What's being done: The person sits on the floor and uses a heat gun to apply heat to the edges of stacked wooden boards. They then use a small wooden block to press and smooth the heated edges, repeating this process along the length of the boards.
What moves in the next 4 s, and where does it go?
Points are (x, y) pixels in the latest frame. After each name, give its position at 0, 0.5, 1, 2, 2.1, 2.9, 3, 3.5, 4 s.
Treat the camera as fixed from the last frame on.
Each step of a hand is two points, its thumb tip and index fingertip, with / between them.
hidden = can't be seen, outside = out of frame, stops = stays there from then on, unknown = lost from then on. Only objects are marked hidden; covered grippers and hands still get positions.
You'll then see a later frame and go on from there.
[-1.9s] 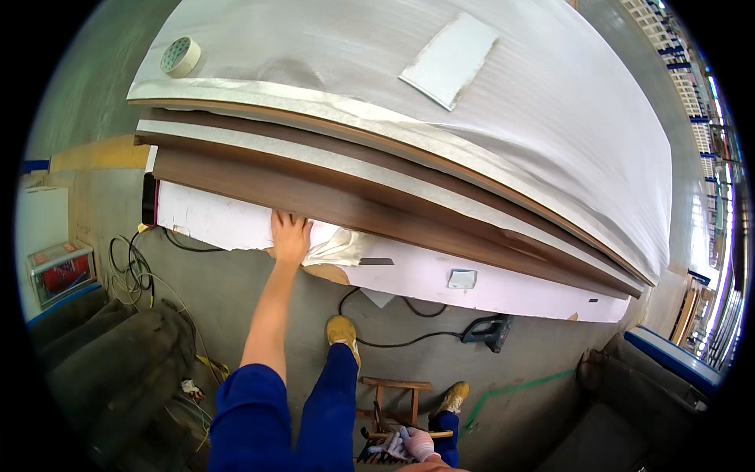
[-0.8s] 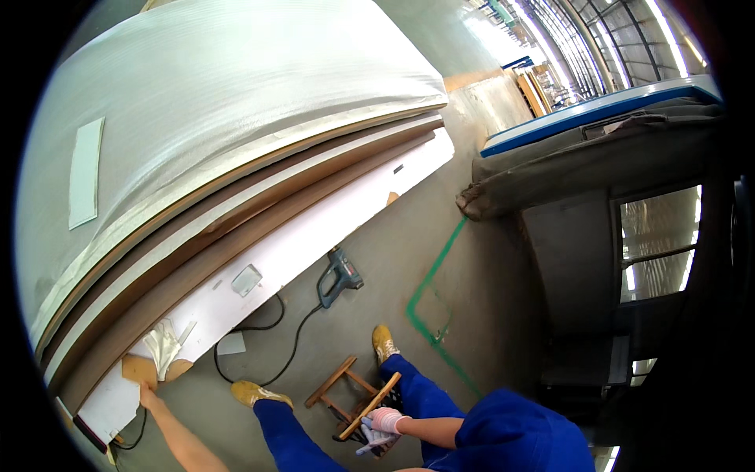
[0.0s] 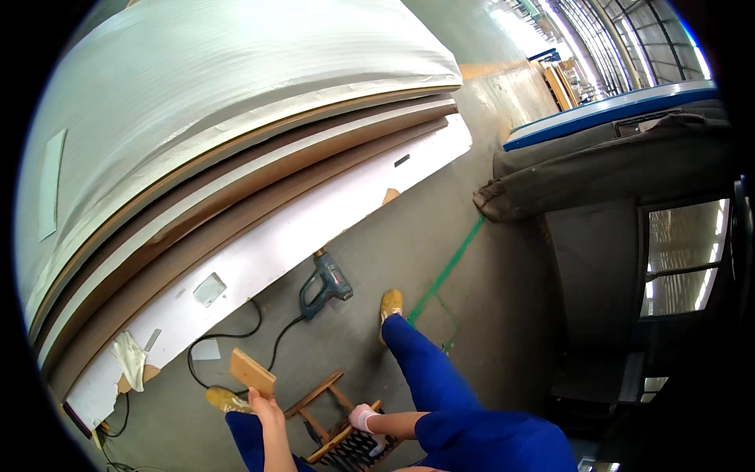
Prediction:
small wooden block: (252, 373) (244, 348) (262, 337) (356, 320) (355, 309) (371, 294) (367, 295) (355, 311) (358, 307)
wooden folding stool: (336, 427) (361, 377) (379, 378) (400, 361) stops
left hand: (247, 387)/(252, 381) (236, 359)/(250, 357) (258, 351)/(270, 346) (359, 328)/(349, 327) (363, 324)/(352, 325) (336, 335)/(334, 334) (345, 334)/(344, 336) (363, 331)/(356, 335) (378, 333)/(378, 330)
right hand: (369, 432)/(358, 423) (391, 358)/(388, 353) (385, 347)/(380, 344) (370, 294)/(371, 266) (367, 304)/(367, 271) (364, 293)/(355, 288) (360, 309)/(352, 289) (354, 328)/(348, 301) (353, 322)/(343, 313)

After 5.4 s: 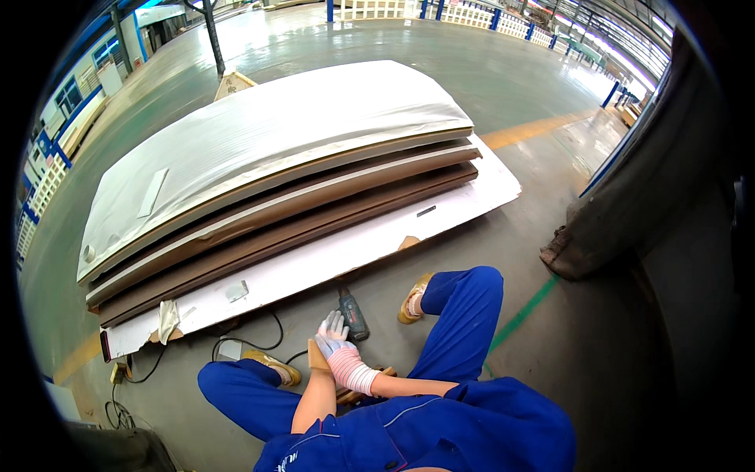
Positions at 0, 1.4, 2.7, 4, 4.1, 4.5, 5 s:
small wooden block: (319, 356) (389, 314) (455, 185) (465, 164) (467, 162) (467, 161) (436, 174)
wooden folding stool: (360, 393) (388, 383) hidden (419, 367) stops
left hand: (318, 331)/(326, 320) (418, 385)/(408, 384) unknown
right hand: (322, 344)/(324, 326) (386, 307)/(381, 307) (464, 180)/(456, 184) (471, 159)/(472, 167) (471, 157)/(472, 165) (471, 156)/(473, 165) (438, 165)/(438, 176)

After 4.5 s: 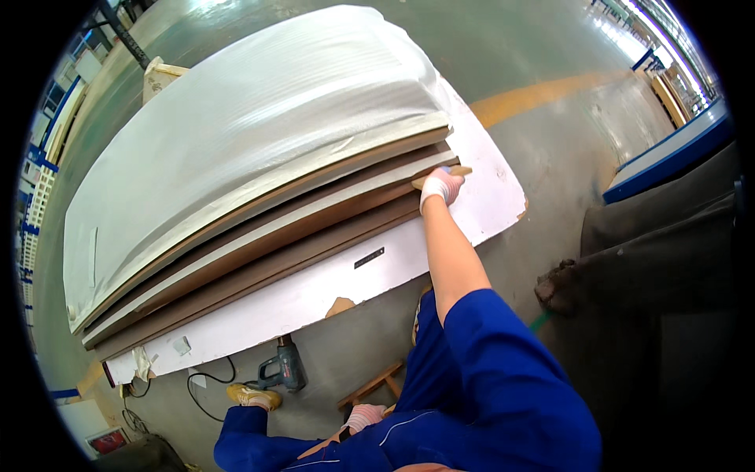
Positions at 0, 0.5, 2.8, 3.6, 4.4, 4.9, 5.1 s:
small wooden block: (441, 176) (389, 198) (268, 248) (216, 269) (201, 275) (186, 283) (176, 286)
left hand: (390, 420)/(380, 416) (395, 414)/(385, 409) (284, 394)/(281, 392) (265, 390)/(268, 387) (284, 365)/(288, 353) (266, 363)/(268, 348) (257, 368)/(259, 352)
right hand: (447, 169)/(451, 179) (391, 187)/(393, 198) (265, 249)/(267, 247) (219, 289)/(223, 285) (188, 274)/(193, 268) (177, 284)/(183, 278) (172, 289)/(176, 284)

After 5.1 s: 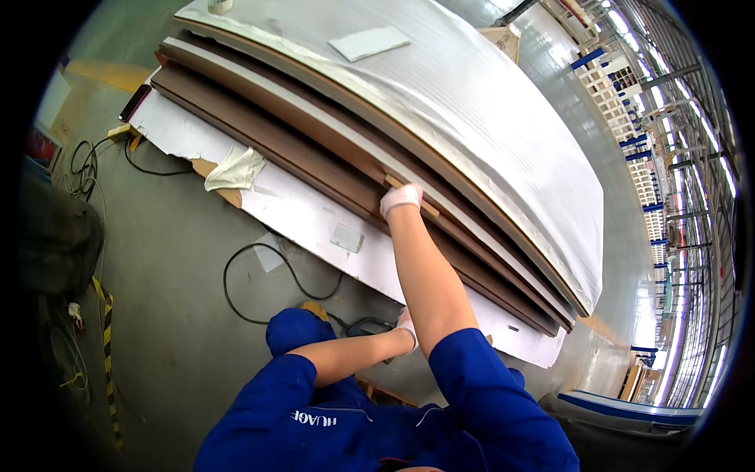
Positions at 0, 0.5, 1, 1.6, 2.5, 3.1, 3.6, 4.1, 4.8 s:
small wooden block: (412, 195) (397, 187) (434, 215) (457, 240) (525, 296) (548, 319) (556, 325) (538, 306) (392, 388)
wooden folding stool: (383, 393) (383, 393) (383, 393) (383, 393) (383, 393) (383, 393) (383, 393) (384, 402) (370, 399)
left hand: (435, 338)/(443, 327) (435, 336)/(440, 324) (405, 329)/(406, 321) (401, 336)/(391, 330) (411, 350)/(400, 340) (391, 351)/(382, 343) (402, 377)/(391, 373) (386, 425)/(375, 418) (381, 424)/(370, 417)
right hand: (408, 192)/(409, 192) (392, 188)/(387, 186) (432, 208)/(420, 210) (469, 237)/(447, 242) (533, 293)/(520, 298) (554, 318)/(547, 320) (563, 325)/(555, 329) (546, 305)/(533, 305) (398, 381)/(392, 381)

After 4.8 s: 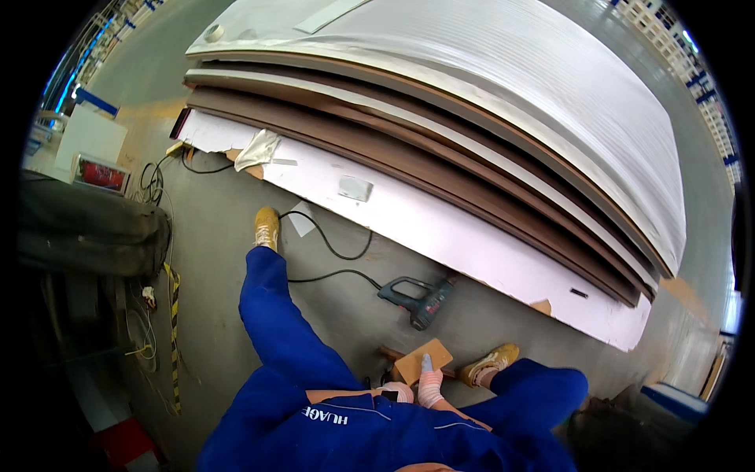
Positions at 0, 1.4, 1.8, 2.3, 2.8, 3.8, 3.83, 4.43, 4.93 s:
small wooden block: (423, 361) (321, 239) (366, 193) (394, 140) (382, 137) (293, 105) (294, 105) (270, 99) (247, 94)
wooden folding stool: (401, 373) (265, 285) (254, 276) (229, 257) stops
left hand: (401, 400)/(393, 392) (242, 293)/(250, 286) (234, 289)/(240, 282) (203, 217)/(208, 210) (212, 220)/(216, 213) (210, 220)/(215, 213) (210, 221)/(215, 214) (224, 221)/(232, 217) (232, 220)/(242, 218)
right hand: (428, 353)/(426, 353) (321, 233)/(320, 236) (370, 182)/(372, 189) (396, 128)/(404, 143) (386, 127)/(385, 141) (299, 98)/(297, 112) (297, 98)/(293, 112) (272, 91)/(267, 104) (248, 83)/(243, 99)

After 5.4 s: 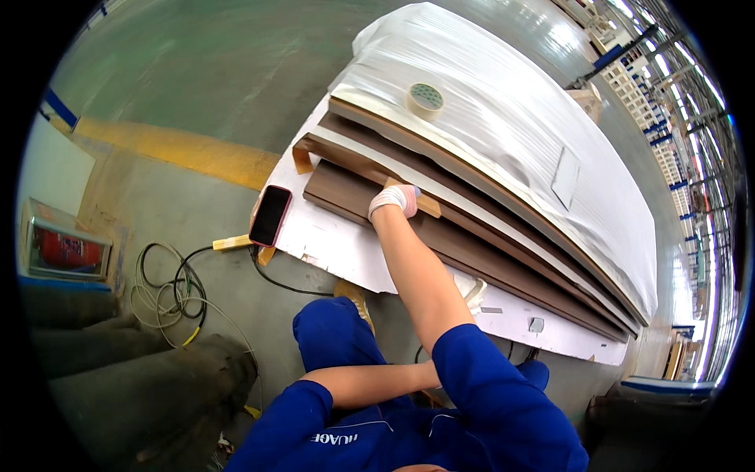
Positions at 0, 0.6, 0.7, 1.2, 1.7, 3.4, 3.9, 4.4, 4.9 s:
small wooden block: (413, 197) (380, 183) (373, 178) (345, 164) (330, 154) (428, 368) (453, 419) (422, 318) (314, 298)
dark teal heat gun: (523, 370) (523, 370) (523, 370) (523, 370) (523, 370) (523, 370) (510, 375) (522, 414) (550, 345)
left hand: (460, 379)/(461, 372) (467, 381)/(468, 373) (467, 380)/(468, 371) (460, 380)/(461, 371) (456, 388)/(457, 379) (433, 357)/(428, 358) (451, 429)/(446, 423) (420, 332)/(409, 313) (291, 298)/(314, 287)
right hand: (413, 187)/(395, 193) (381, 180)/(360, 195) (378, 167)/(354, 176) (351, 151)/(330, 160) (326, 141)/(310, 154) (498, 372)/(488, 376) (504, 372)/(492, 373) (517, 411)/(514, 407) (539, 380)/(536, 359)

